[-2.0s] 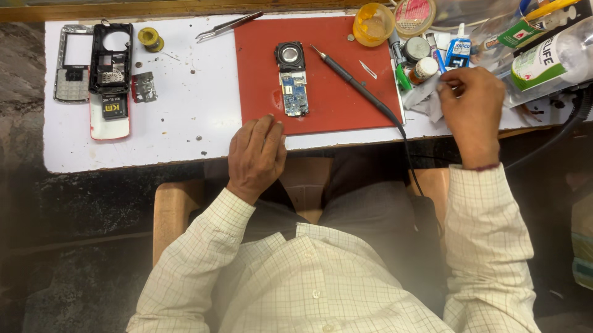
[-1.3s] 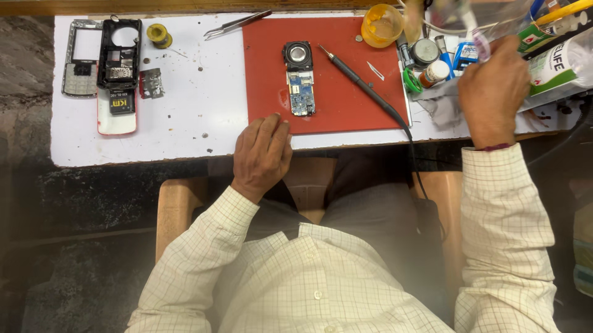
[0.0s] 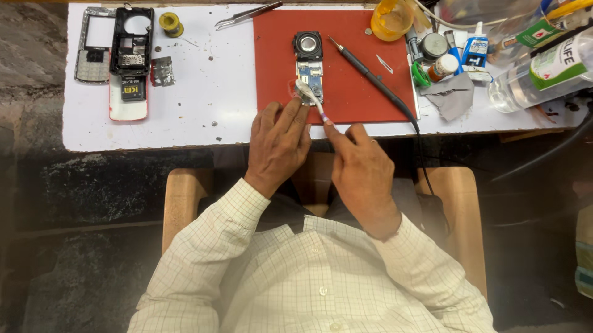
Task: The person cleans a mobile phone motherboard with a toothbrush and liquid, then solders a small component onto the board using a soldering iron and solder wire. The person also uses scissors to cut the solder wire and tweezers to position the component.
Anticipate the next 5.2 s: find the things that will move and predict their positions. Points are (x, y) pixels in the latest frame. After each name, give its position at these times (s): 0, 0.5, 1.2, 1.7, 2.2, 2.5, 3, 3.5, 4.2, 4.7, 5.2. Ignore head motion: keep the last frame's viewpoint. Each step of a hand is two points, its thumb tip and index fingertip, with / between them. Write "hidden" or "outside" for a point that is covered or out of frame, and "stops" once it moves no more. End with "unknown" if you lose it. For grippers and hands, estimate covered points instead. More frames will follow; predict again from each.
white and purple toothbrush: (321, 110) (320, 112) (320, 109) (316, 109) (317, 122) (317, 107) (324, 124) (324, 126) (318, 110) (320, 123) (328, 123)
right hand: (342, 150)/(328, 126) (334, 151)/(323, 124) (329, 145)/(319, 122) (325, 142)/(317, 120) (327, 150)/(318, 132) (329, 139)/(320, 119) (331, 151)/(321, 130) (339, 158)/(326, 137) (330, 144)/(320, 125) (332, 151)/(319, 131) (337, 151)/(326, 130)

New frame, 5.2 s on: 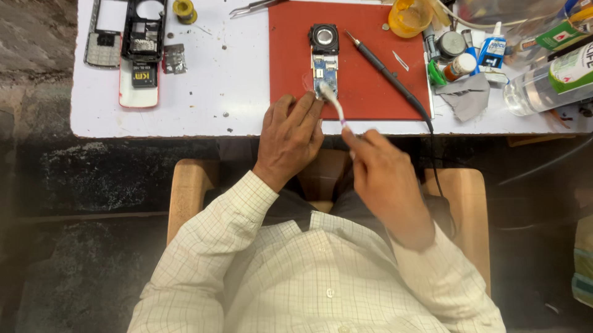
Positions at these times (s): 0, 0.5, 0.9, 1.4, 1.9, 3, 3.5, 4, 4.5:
white and purple toothbrush: (343, 121) (341, 110) (341, 110) (334, 107) (328, 121) (336, 110) (331, 106) (331, 128) (335, 135)
left hand: (317, 121)/(318, 97) (316, 122)/(318, 98) (316, 122)/(318, 99) (316, 123)/(318, 99) (316, 126)/(319, 102) (316, 126)/(318, 101) (314, 124)/(317, 101) (306, 115)/(313, 97) (313, 61)/(325, 43)
right hand: (351, 150)/(341, 128) (350, 141)/(340, 122) (351, 144)/(342, 125) (342, 141)/(332, 120) (340, 151)/(330, 129) (346, 144)/(338, 122) (339, 143)/(330, 121) (338, 165)/(329, 135) (343, 171)/(333, 143)

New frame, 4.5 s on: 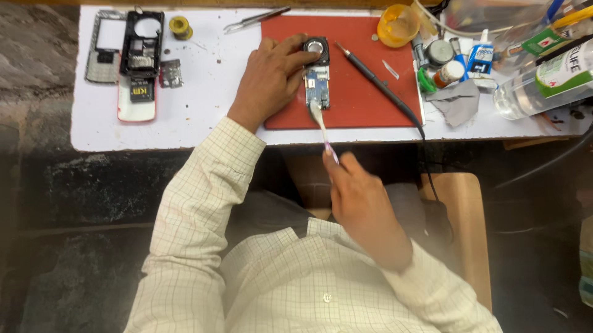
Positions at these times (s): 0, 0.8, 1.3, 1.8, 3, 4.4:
white and purple toothbrush: (326, 142) (321, 124) (327, 141) (332, 133) (315, 136) (328, 143)
right hand: (335, 176)/(324, 149) (326, 163)/(320, 130) (333, 176)/(326, 142) (335, 167)/(330, 137) (321, 171)/(315, 138) (333, 178)/(324, 148)

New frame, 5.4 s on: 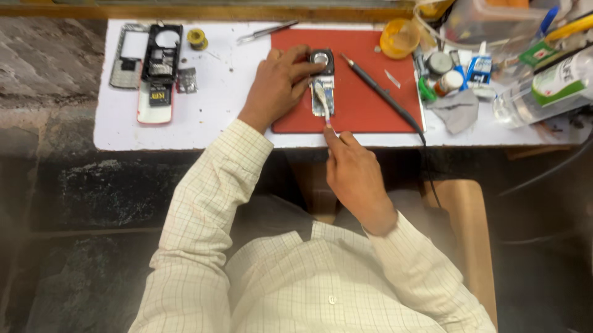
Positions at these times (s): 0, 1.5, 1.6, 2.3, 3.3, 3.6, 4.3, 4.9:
white and purple toothbrush: (327, 118) (438, 136) (428, 141) (357, 177) (349, 179) stops
left hand: (312, 80)/(321, 66) (325, 75)/(313, 47) (325, 74)/(314, 43) (328, 73)/(319, 36) stops
right hand: (333, 156)/(326, 131) (431, 170)/(438, 153) (421, 174)/(425, 158) (364, 197)/(365, 184) (357, 196)/(358, 185) stops

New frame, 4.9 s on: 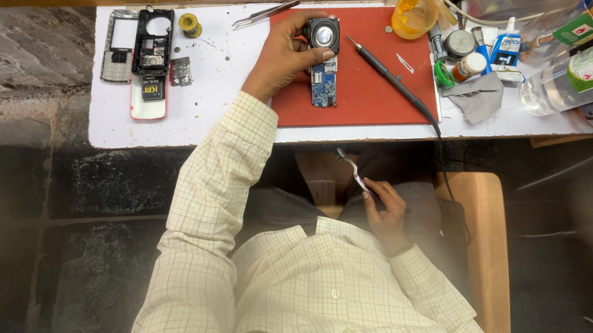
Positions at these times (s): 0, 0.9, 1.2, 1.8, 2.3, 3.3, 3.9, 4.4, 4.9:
white and purple toothbrush: (355, 173) (456, 84) (442, 6) outside stops
green solder wick spool: (443, 74) (443, 74) (443, 74) (443, 74) (443, 74) (441, 76) (413, 93) (242, 104) (239, 99)
left hand: (330, 55)/(325, 17) (328, 62)/(319, 26) (329, 59)/(321, 21) (329, 58)/(324, 21) (292, 66)/(291, 42) (292, 99)/(289, 96) (384, 106)/(382, 80) (262, 77)/(254, 85) (251, 72)/(241, 57)
right hand: (365, 191)/(365, 180) (442, 140)/(450, 127) (439, 72)/(444, 59) (439, 81)/(443, 71) (426, 270)/(426, 265) (454, 71)/(459, 54) (428, 94)/(437, 77) (431, 66)/(436, 58) (409, 69)/(414, 69)

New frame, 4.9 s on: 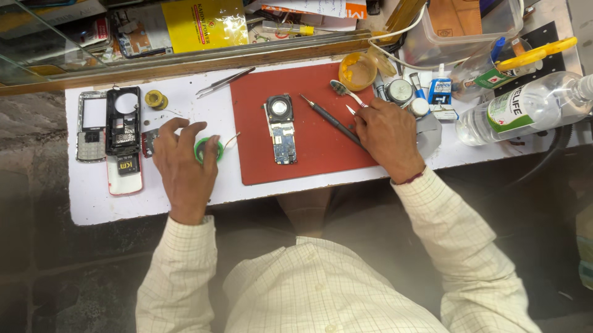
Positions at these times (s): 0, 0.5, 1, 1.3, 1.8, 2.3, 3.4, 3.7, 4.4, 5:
small scalpel blade: (351, 110) (359, 91) (368, 69) (367, 67) (365, 64) (364, 61) (385, 74) (369, 64) (361, 87) (353, 108)
left hand: (215, 141)/(204, 129) (217, 143)/(214, 136) (216, 145)/(212, 137) (217, 146)/(213, 137) (218, 148)/(213, 138) (218, 148)/(214, 139) (219, 148)/(216, 139) (219, 148)/(216, 139) (219, 149)/(217, 139) (235, 153)/(232, 147)
right hand: (358, 120)/(362, 120) (360, 111)/(365, 109) (379, 74)/(383, 74) (367, 66)/(365, 63) (360, 67)/(358, 65) (375, 65)/(373, 58) (395, 81)/(395, 74) (382, 70)/(380, 69) (365, 61)/(359, 59) (367, 111)/(370, 104)

